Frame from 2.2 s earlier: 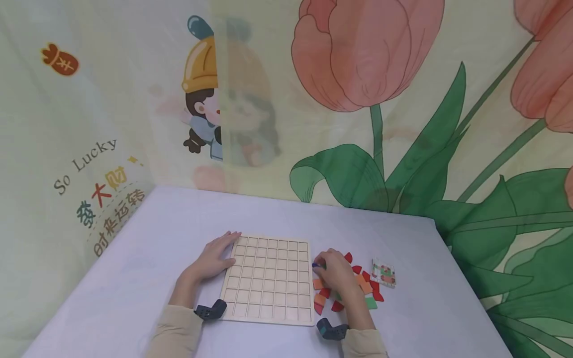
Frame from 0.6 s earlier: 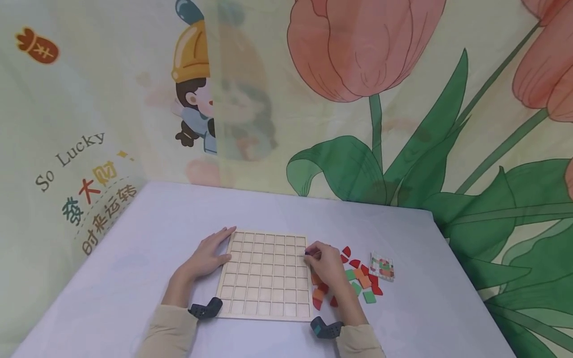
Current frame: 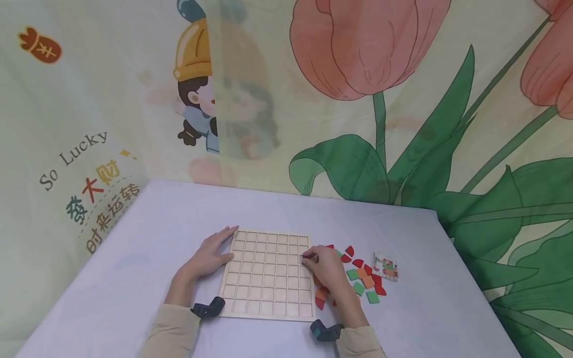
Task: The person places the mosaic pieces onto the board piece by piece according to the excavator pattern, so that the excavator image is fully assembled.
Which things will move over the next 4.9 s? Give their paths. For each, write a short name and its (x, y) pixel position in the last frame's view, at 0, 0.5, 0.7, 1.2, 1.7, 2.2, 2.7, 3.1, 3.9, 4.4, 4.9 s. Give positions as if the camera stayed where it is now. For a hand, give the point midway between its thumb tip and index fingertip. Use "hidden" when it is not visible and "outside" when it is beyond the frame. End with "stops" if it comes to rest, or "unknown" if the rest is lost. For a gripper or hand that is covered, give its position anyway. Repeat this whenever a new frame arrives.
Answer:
orange square tile: hidden hidden hidden hidden (324, 252) (324, 252) (324, 252) (322, 250) (307, 269) stops
right hand: (301, 260) (300, 261) (301, 261) (303, 261) (338, 253) (342, 258) (333, 252) (321, 250) (306, 266) (303, 270) (306, 267)

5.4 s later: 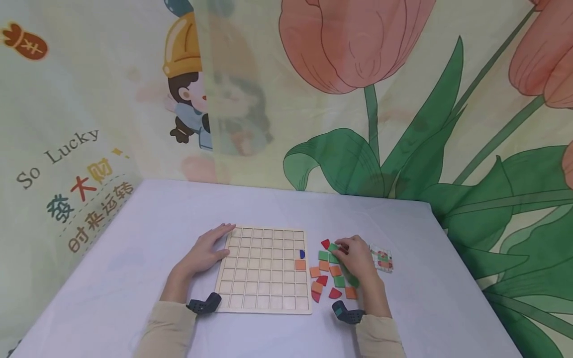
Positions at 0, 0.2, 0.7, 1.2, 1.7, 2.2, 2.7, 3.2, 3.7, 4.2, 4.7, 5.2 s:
green square tile: (333, 248) (332, 247) (333, 248) (332, 248) (331, 249) (332, 248) (299, 251) (288, 254) stops
right hand: (333, 248) (332, 249) (331, 249) (331, 249) (331, 248) (329, 247) (297, 248) (287, 252) (286, 251) (286, 252) (292, 252) (321, 257)

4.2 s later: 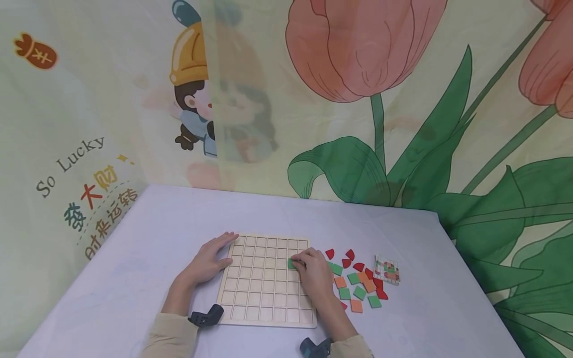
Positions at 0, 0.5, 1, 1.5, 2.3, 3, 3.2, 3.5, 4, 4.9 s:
green square tile: hidden hidden (327, 265) (322, 261) (292, 275) stops
green square tile: (337, 270) (337, 270) (337, 270) (337, 270) (337, 270) (337, 270) (336, 269) (335, 269) (335, 270) (281, 272)
right hand: (291, 262) (297, 261) (326, 267) (321, 261) (291, 274) (295, 272) (317, 266) (335, 270) (336, 271) (281, 271)

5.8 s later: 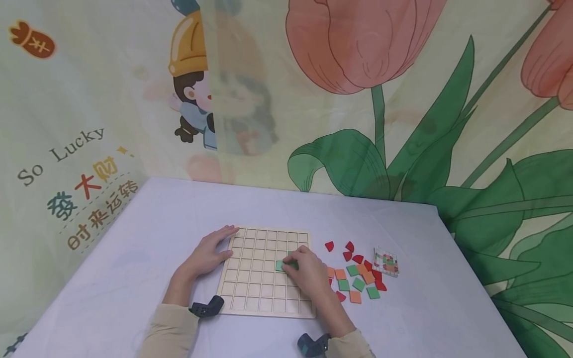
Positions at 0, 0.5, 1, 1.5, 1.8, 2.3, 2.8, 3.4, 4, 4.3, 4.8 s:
green square tile: (352, 271) (352, 271) (352, 269) (351, 270) (351, 269) (346, 268) (334, 258) (283, 261) (271, 265) stops
right hand: (282, 265) (280, 269) (347, 270) (352, 270) (351, 270) (345, 268) (335, 257) (284, 261) (272, 264) stops

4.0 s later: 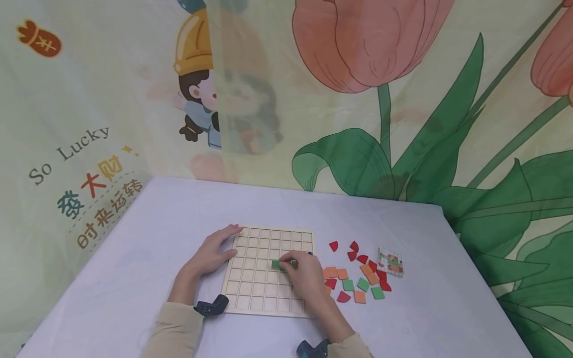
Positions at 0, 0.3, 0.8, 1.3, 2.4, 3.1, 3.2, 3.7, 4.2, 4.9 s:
green square tile: (348, 284) (348, 284) (348, 284) (348, 284) (353, 272) (349, 262) (347, 258) (300, 251) (278, 254) (274, 254)
right hand: (276, 264) (274, 263) (274, 264) (283, 265) (352, 273) (349, 261) (348, 256) (298, 250) (278, 250) (274, 252)

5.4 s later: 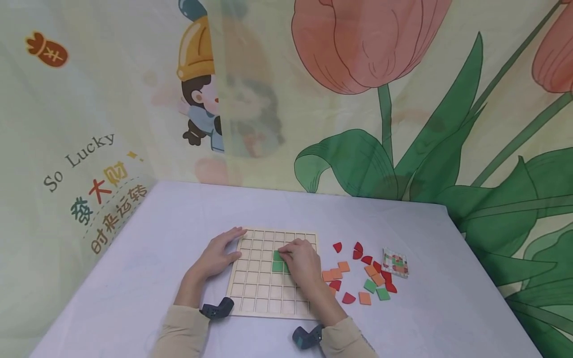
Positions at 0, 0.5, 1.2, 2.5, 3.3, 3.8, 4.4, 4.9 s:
red quarter-circle tile: (338, 247) (338, 247) (336, 245) (335, 239) (296, 252) (289, 257) stops
right hand: (278, 254) (292, 247) (335, 248) (327, 241) (293, 250) (290, 254) stops

